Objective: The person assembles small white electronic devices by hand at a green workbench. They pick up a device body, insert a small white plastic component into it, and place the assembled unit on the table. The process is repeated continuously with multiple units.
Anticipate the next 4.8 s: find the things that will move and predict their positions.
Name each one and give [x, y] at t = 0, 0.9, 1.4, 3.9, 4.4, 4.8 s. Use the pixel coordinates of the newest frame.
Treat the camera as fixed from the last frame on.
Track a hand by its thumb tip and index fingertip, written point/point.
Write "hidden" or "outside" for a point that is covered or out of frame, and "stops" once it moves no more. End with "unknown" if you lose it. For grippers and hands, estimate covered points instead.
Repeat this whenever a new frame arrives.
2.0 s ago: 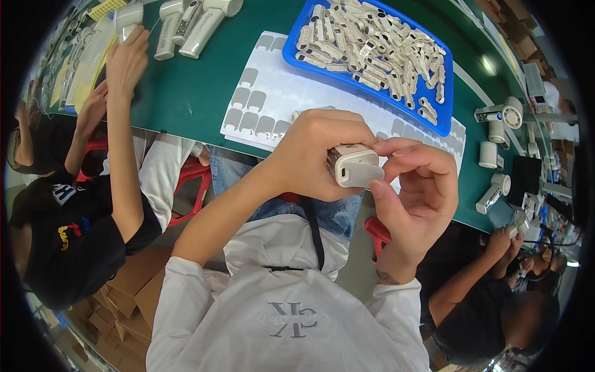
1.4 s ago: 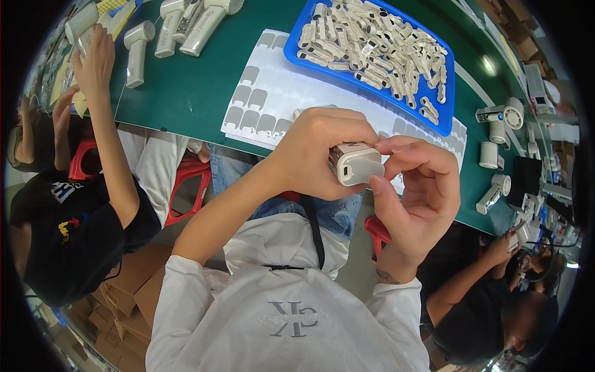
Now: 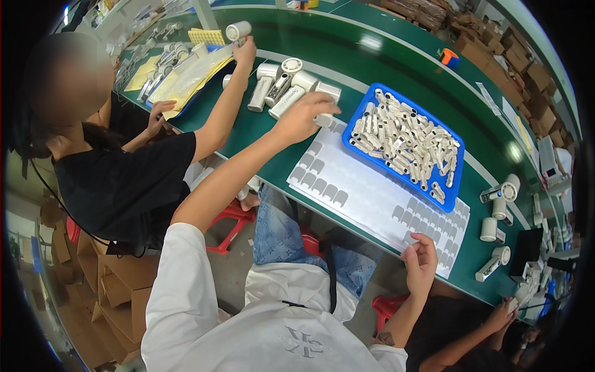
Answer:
white handheld fan: [325, 100] [314, 113] stops
sheet of gray stickers: [377, 198] [377, 198] [377, 198] [404, 217] [401, 213] [401, 214]
left hand: [315, 121]/[336, 112] [254, 206]/[256, 203] [275, 249]/[272, 253] [341, 155]/[315, 140] [327, 147]/[306, 137] [326, 146]/[309, 137]
right hand: [407, 249]/[411, 236] [371, 279]/[365, 281] [509, 272]/[512, 269] [463, 247]/[463, 248] [457, 249]/[455, 253] [455, 250]/[456, 253]

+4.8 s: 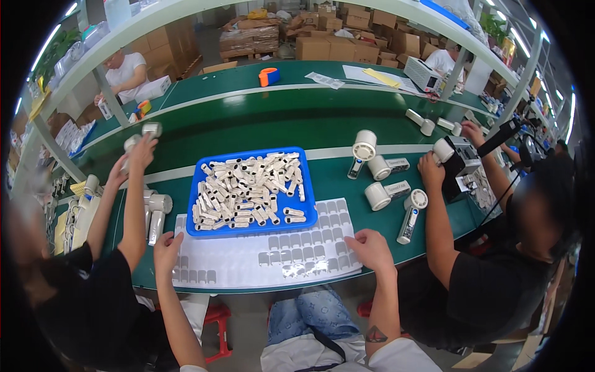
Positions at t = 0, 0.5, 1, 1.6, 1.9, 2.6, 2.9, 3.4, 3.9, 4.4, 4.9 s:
sheet of gray stickers: [265, 248] [264, 250] [268, 250] [264, 253] [266, 252] [268, 252] [270, 251] [266, 252] [134, 253] stops
left hand: [180, 234]/[171, 233] [181, 237]/[173, 235] [186, 237]/[178, 235] [178, 239]/[172, 236] [175, 236]/[171, 236] [172, 234]/[168, 234] [177, 237]/[174, 236] [187, 242]/[180, 238] [216, 238]/[195, 213] [220, 231]/[201, 205] [220, 238]/[200, 215]
right hand: [346, 239]/[357, 238] [346, 233]/[353, 239] [350, 236]/[359, 237] [346, 240]/[354, 237] [349, 239]/[357, 232] [354, 241]/[357, 237] [357, 243]/[360, 237] [356, 247]/[366, 228] [318, 233]/[320, 220] [316, 225]/[320, 214] [319, 228]/[322, 218]

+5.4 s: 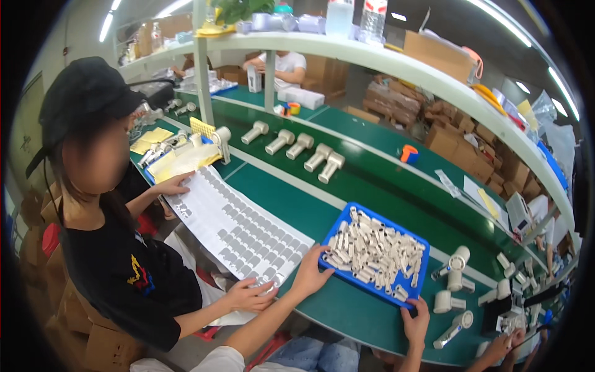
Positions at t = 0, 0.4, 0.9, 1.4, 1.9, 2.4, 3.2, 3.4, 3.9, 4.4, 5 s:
white handheld fan: [455, 329] [455, 329] [455, 329] [455, 329] [455, 329] [456, 327] [357, 309] [358, 306] [354, 305] [358, 307] [343, 292]
left hand: [332, 268]/[326, 244] [327, 280]/[317, 246] [391, 300]/[387, 188] [429, 300]/[455, 189] [416, 258]/[428, 139] [380, 250]/[341, 151] [342, 314]/[358, 294] [341, 313]/[358, 291] [340, 311]/[354, 297] [350, 317]/[356, 299] [342, 304]/[344, 282]
right hand: [403, 309]/[409, 300] [421, 321]/[429, 310] outside outside [448, 330]/[455, 321] [446, 338]/[448, 338] [391, 285]/[392, 282] [386, 279]/[388, 277] [381, 276]/[382, 270] [386, 280]/[390, 268] [405, 288]/[408, 280]

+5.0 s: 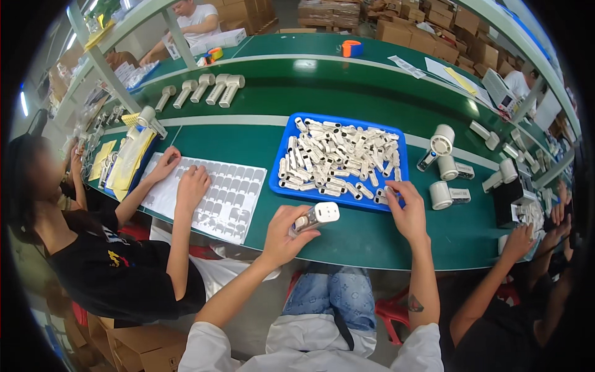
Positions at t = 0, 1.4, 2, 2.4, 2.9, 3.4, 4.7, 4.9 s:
white handheld fan: [311, 219] [344, 247] [344, 246] [342, 246] [332, 233] [245, 155] [226, 135] [226, 135]
white handheld fan: hidden hidden hidden [449, 222] [449, 222] [449, 222] [369, 239] [345, 237]
small white plastic cover: [389, 191] [346, 255] [348, 249] [345, 250] [345, 240] [243, 170] hidden hidden
left hand: [316, 233]/[308, 207] [340, 261]/[348, 235] [342, 255]/[348, 234] [333, 253]/[340, 231] [305, 210]/[302, 179] [260, 163]/[257, 161] [337, 170]/[343, 150] [349, 171]/[351, 155]
right hand: [389, 194]/[389, 183] [355, 260]/[355, 233] [355, 255]/[355, 232] [351, 257]/[354, 230] [359, 242]/[340, 233] [398, 252]/[401, 235] [381, 251]/[385, 233] [356, 245]/[361, 233]

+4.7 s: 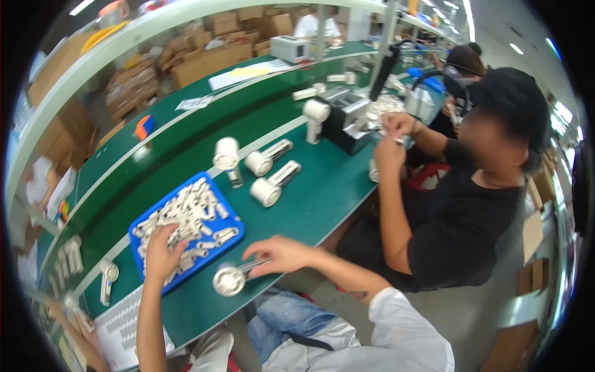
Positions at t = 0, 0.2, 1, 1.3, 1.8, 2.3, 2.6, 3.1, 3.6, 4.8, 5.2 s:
white handheld fan: [239, 275] [223, 289] [225, 284] [225, 284] [225, 284] [225, 284] [225, 284] [224, 287] [224, 290] [231, 279] [233, 280]
small white plastic cover: hidden [188, 229] [184, 244] [219, 264] [212, 248] [247, 284] [255, 287] [247, 288] [238, 288] [237, 272] [236, 275]
left hand: [186, 243]/[178, 225] [197, 234]/[189, 222] [193, 242]/[189, 239] [213, 276]/[210, 273] [208, 259]/[205, 256] [238, 296]/[236, 291] [245, 300]/[245, 292] [228, 289]/[227, 283] [220, 297]/[215, 279] [238, 285]/[225, 274] [240, 287]/[228, 276]
right hand: [257, 275]/[252, 258] [237, 286]/[236, 274] [264, 256]/[260, 254] [243, 252]/[241, 254] [299, 179]/[284, 172] [262, 265]/[250, 268] [259, 274]/[249, 282] [242, 287]/[234, 288] [251, 294]/[236, 291] [247, 273]/[236, 267] [246, 273]/[237, 271]

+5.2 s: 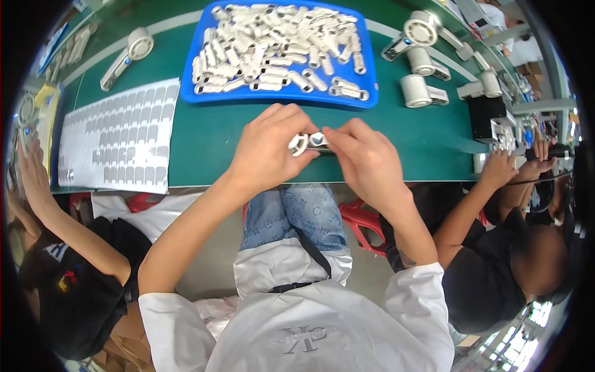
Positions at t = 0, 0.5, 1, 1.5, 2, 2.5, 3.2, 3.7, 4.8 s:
white handheld fan: [311, 143] [326, 166] [322, 171] [326, 161] [330, 160] [326, 161] [303, 243] [302, 193] [290, 214]
small white plastic cover: [322, 139] [324, 176] [323, 180] [327, 171] [331, 168] [328, 170] [322, 247] [305, 195] [298, 217]
left hand: [309, 155]/[310, 134] [314, 182]/[312, 169] [311, 180]/[317, 160] [317, 173]/[314, 147] [316, 172]/[317, 143] [309, 173]/[306, 153] [305, 237]/[294, 216] [295, 157]/[300, 166] [291, 199]/[281, 194]
right hand: [336, 148]/[328, 137] [330, 183]/[325, 144] [327, 185]/[323, 150] [328, 180]/[326, 146] [330, 176]/[326, 141] [328, 180]/[323, 144] [331, 258]/[322, 230] [318, 188]/[307, 186] [297, 218]/[292, 211]

